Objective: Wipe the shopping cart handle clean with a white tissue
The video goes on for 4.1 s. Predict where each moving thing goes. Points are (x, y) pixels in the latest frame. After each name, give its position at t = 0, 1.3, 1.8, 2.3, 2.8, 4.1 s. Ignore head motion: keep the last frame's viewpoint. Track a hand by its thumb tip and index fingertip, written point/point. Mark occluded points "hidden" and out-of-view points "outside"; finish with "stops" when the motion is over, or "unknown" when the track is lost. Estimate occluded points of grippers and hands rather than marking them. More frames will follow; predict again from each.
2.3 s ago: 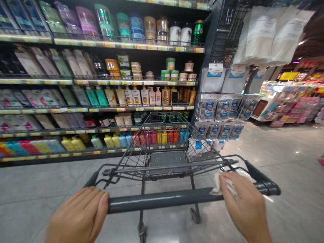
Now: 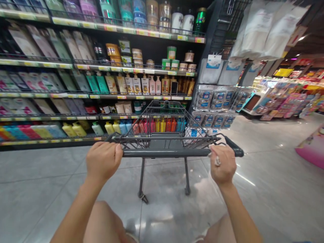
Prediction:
white tissue: (216, 159) (98, 155) (177, 157) (221, 153) (161, 155) (142, 155)
left hand: (119, 147)/(119, 154) (96, 170)/(67, 144) (107, 167)/(113, 147) (119, 167)/(121, 148) (116, 169)/(101, 148) (120, 174)/(122, 158)
right hand: (212, 154)/(210, 148) (97, 166)/(94, 154) (180, 162)/(174, 154) (231, 149)/(220, 145) (166, 153)/(158, 144) (141, 158)/(135, 159)

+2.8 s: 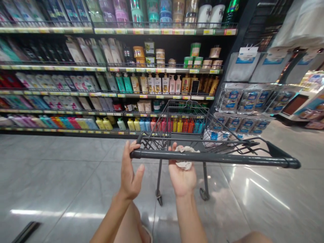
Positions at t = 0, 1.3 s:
white tissue: (185, 157) (166, 155)
left hand: (142, 165)/(130, 143) (146, 170)/(148, 155)
right hand: (190, 155)/(183, 145) (165, 157)/(159, 157)

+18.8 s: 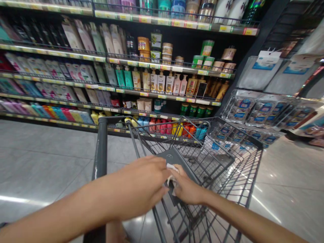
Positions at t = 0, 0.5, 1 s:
dark grey shopping cart: (191, 172) (187, 167) (190, 168)
white tissue: (171, 174) (167, 167) hidden
left hand: (166, 188)/(171, 178) (156, 163)/(148, 165) (156, 165)/(152, 166)
right hand: (178, 191)/(166, 173) (171, 169)/(165, 160) unknown

